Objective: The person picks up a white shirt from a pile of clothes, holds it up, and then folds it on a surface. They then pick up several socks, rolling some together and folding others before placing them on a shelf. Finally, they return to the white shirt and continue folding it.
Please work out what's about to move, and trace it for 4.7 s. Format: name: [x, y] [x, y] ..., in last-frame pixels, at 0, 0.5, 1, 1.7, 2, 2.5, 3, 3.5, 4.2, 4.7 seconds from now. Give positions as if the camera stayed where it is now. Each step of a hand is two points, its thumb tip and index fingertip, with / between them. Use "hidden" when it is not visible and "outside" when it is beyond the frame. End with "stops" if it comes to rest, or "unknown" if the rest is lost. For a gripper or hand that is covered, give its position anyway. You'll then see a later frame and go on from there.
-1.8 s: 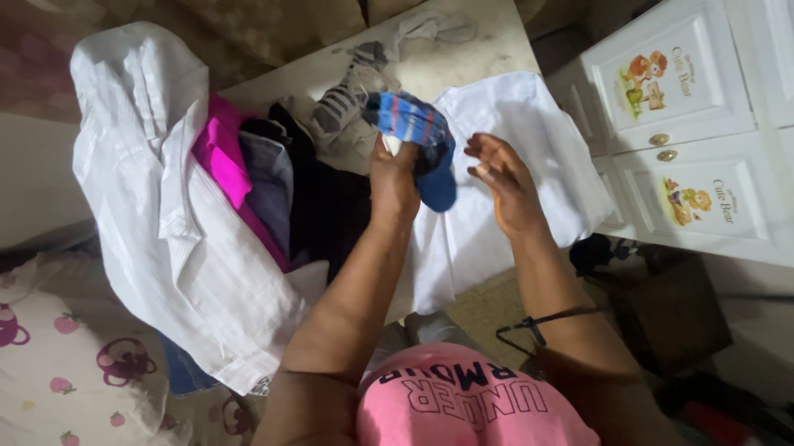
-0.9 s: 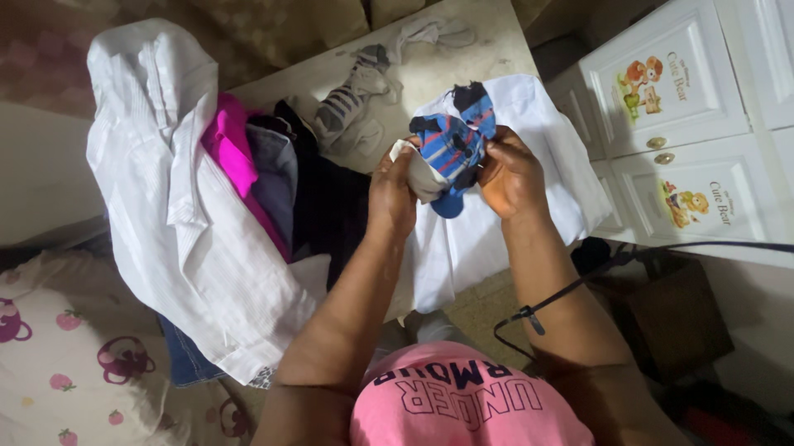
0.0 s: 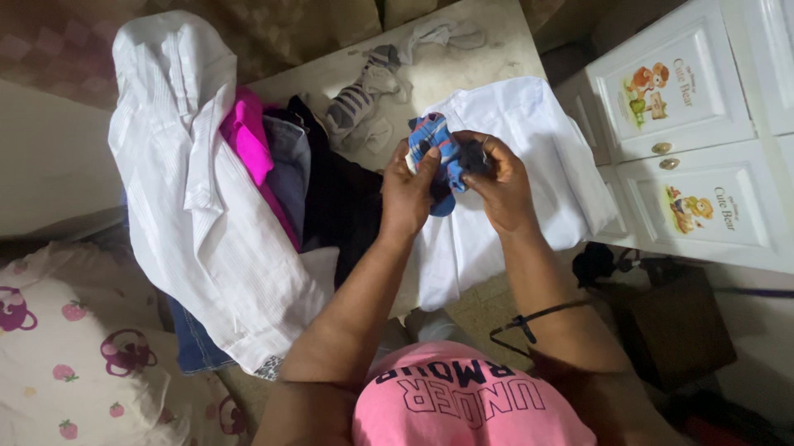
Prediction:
blue striped sock: [437, 149] [451, 147] [471, 141] [423, 171] [402, 150] [382, 155] [404, 159] [412, 148] [402, 166] [402, 170]
small white sock: [411, 161] [427, 167] [437, 191] [396, 175] [425, 197] [473, 158] [486, 154] [417, 165] [407, 190] [405, 193]
cream white sock: [383, 81] [383, 81] [383, 81] [383, 81] [383, 81] [383, 81] [383, 81] [383, 81] [383, 81] [413, 74]
left hand: [436, 149]/[437, 140] [456, 163]/[447, 134] [455, 194]/[454, 187] [424, 175]/[423, 153] [390, 157]/[407, 138] [379, 158]/[376, 140] [416, 165]/[395, 142] [432, 175]/[414, 155] [409, 188]/[395, 178] [406, 190]/[395, 182]
right hand: [459, 173]/[462, 136] [452, 174]/[457, 161] [478, 154]/[488, 136] [463, 178]/[457, 137] [439, 201]/[429, 170] [491, 158]/[491, 148] [491, 152]/[480, 127] [443, 158]/[421, 155] [400, 137]/[402, 109] [460, 78]/[461, 76]

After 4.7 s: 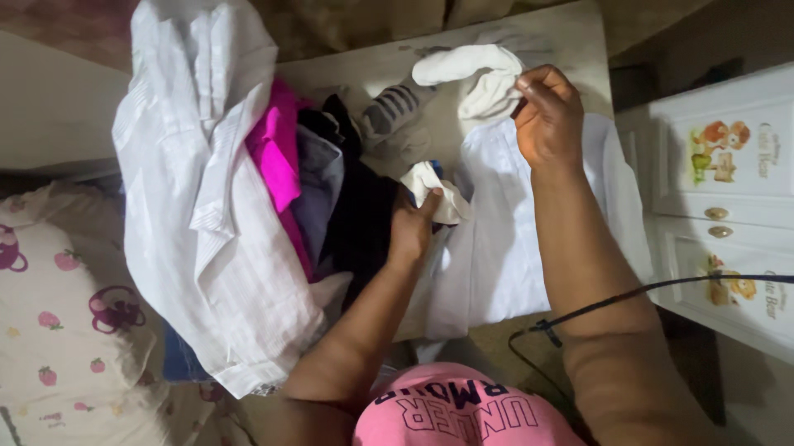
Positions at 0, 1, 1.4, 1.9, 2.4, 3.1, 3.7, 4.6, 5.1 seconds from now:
blue striped sock: [437, 168] hidden hidden hidden [428, 142] hidden hidden hidden hidden
small white sock: [435, 193] [428, 158] hidden hidden hidden hidden hidden hidden hidden
cream white sock: [478, 74] [475, 170] [452, 171] [443, 166] [432, 170] [427, 167] [446, 178] [437, 185] [440, 190]
gray and white striped sock: [392, 108] [392, 108] [392, 108] [392, 108] [392, 108] [421, 82] [570, 101] [510, 92] [509, 93]
left hand: [438, 190]/[427, 179] [448, 166]/[440, 148] [434, 163]/[448, 155] [457, 178]/[448, 159] [437, 175]/[428, 165] [430, 175]/[423, 160] [445, 178]/[437, 166] [436, 183]/[434, 177] [440, 188]/[438, 178]
right hand: [523, 85]/[525, 83] [496, 159]/[499, 137] [473, 176]/[478, 157] [461, 186]/[459, 170] [433, 116]/[436, 79] [460, 92]/[447, 67] [585, 90]/[581, 68] [514, 80]/[514, 62] [523, 75]/[529, 75]

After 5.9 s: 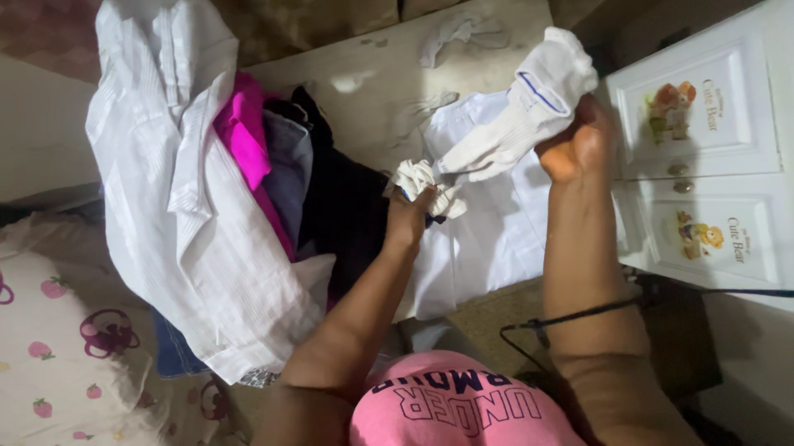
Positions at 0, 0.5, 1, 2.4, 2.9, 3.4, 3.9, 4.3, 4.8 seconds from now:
cream white sock: [424, 186] [442, 186] hidden [452, 187] [435, 157] [419, 168] [380, 141] [379, 134] [375, 132]
gray and white striped sock: [531, 105] [530, 123] [483, 173] [501, 159] [458, 185] [439, 200] [404, 163] [399, 153] [397, 147]
thin white sock: [419, 113] [419, 113] [419, 113] [419, 113] [419, 113] [419, 113] [427, 72] [407, 4] [415, 15]
long white sock: [462, 33] [462, 33] [462, 33] [462, 33] [462, 33] [462, 33] [462, 33] [462, 33] [433, 1]
left hand: [432, 187]/[427, 179] [452, 189]/[446, 181] [460, 199]/[462, 181] [455, 189]/[458, 185] [422, 166]/[453, 164] [427, 197]/[416, 180] [396, 170]/[385, 149] [394, 164]/[384, 143] [394, 158]/[383, 138]
right hand: [584, 86]/[565, 70] [575, 104]/[560, 91] [519, 167]/[514, 140] [499, 172]/[512, 137] [461, 206]/[462, 153] [469, 169]/[458, 134] [405, 121]/[401, 112] [452, 21]/[454, 17] [458, 28]/[462, 12]

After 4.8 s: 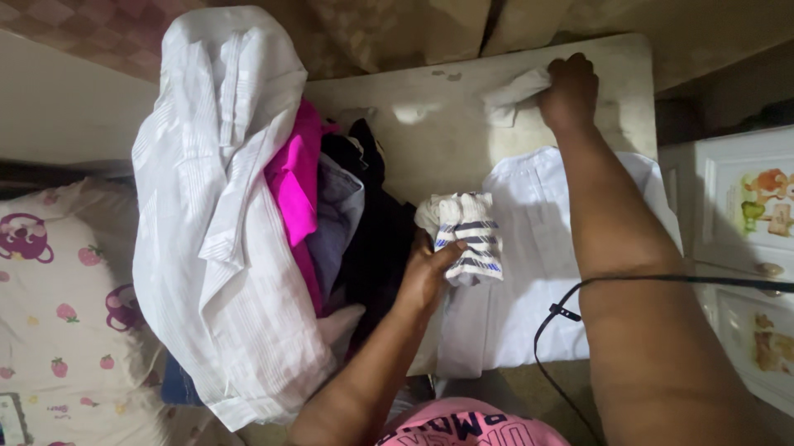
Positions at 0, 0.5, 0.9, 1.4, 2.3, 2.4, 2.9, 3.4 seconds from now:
cream white sock: [444, 208] [458, 202] [527, 255] [563, 305] outside outside outside outside
gray and white striped sock: [471, 244] [495, 238] [549, 280] [574, 343] outside outside outside outside
thin white sock: [511, 95] [610, 191] [604, 366] outside outside outside outside outside
long white sock: [533, 82] [637, 178] [616, 307] [637, 368] outside outside outside outside
left hand: [462, 244]/[450, 212] [483, 243]/[466, 210] [560, 304]/[540, 251] [587, 359]/[568, 304] outside/[655, 445] outside outside outside
right hand: [545, 85]/[552, 70] [659, 164]/[647, 163] [626, 286]/[623, 271] [645, 366]/[662, 353] outside outside outside outside

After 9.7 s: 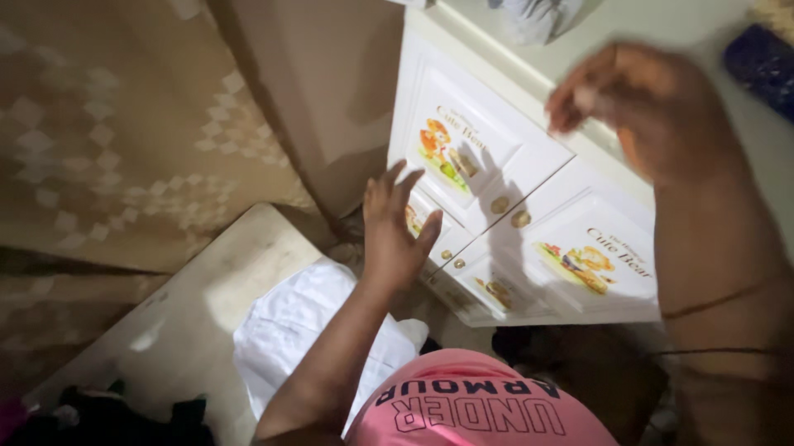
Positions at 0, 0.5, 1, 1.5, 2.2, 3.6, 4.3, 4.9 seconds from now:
left hand: [438, 214]/[418, 170] [417, 335]/[409, 301] [441, 427]/[436, 390] outside/[485, 422] outside outside outside outside

